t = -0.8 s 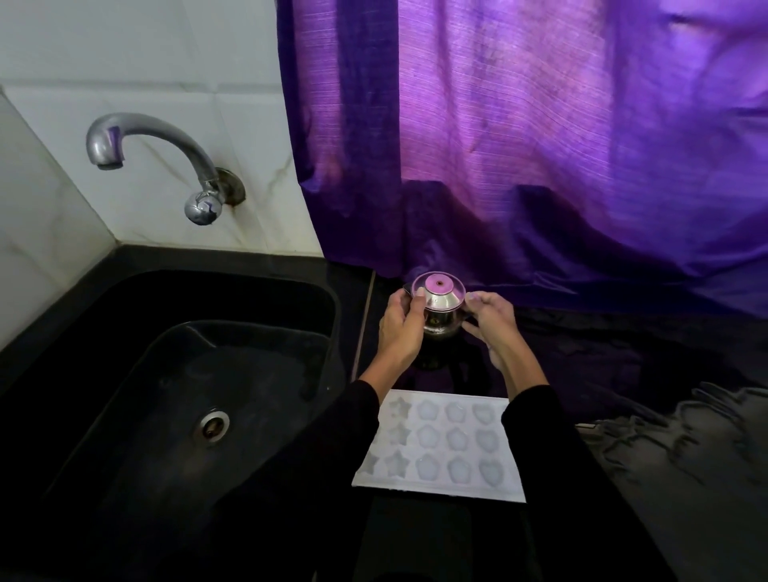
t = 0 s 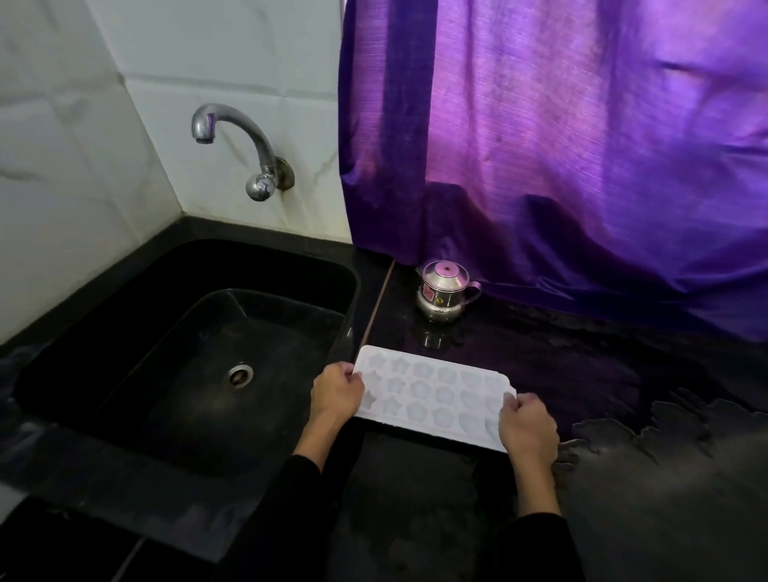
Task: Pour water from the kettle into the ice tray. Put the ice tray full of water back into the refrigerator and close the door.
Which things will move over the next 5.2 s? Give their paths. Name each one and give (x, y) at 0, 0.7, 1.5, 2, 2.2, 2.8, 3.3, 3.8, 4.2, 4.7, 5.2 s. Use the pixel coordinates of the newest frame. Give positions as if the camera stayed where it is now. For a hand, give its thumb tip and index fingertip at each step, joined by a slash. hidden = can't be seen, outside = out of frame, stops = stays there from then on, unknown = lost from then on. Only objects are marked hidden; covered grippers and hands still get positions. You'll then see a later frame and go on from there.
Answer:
white ice tray: (432, 397) (199, 482) hidden hidden hidden hidden hidden hidden hidden hidden hidden
left hand: (355, 373)/(359, 377) (50, 536)/(63, 524) unknown
right hand: (513, 393)/(515, 404) (303, 405)/(309, 409) unknown

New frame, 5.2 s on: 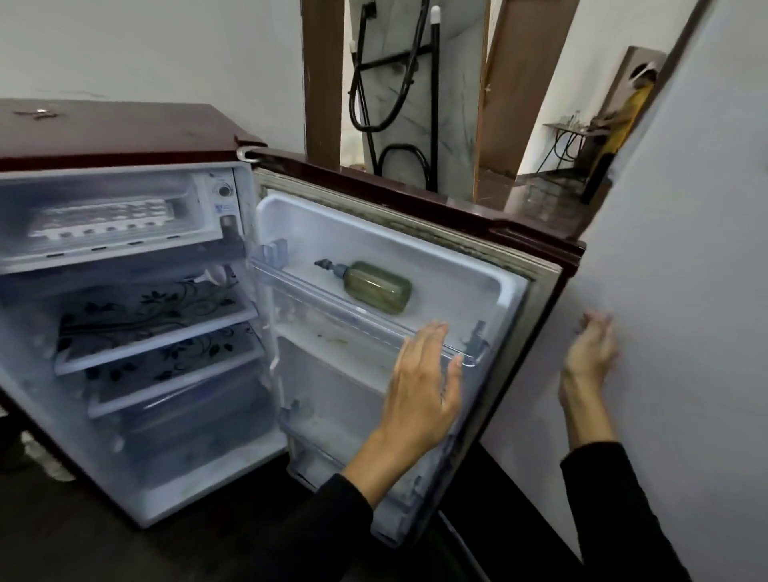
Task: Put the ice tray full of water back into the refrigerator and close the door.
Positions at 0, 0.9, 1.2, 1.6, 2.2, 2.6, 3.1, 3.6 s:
maroon refrigerator door: (378, 342) (359, 383) (311, 401) (195, 390) (148, 353) (156, 332) (161, 323) (163, 322)
left hand: (459, 354)/(446, 324) (441, 420)/(400, 363) (306, 441)/(241, 375) outside outside outside outside outside
right hand: (604, 314)/(579, 314) (509, 390)/(480, 380) (368, 481)/(368, 452) (158, 439)/(173, 395) outside outside outside outside

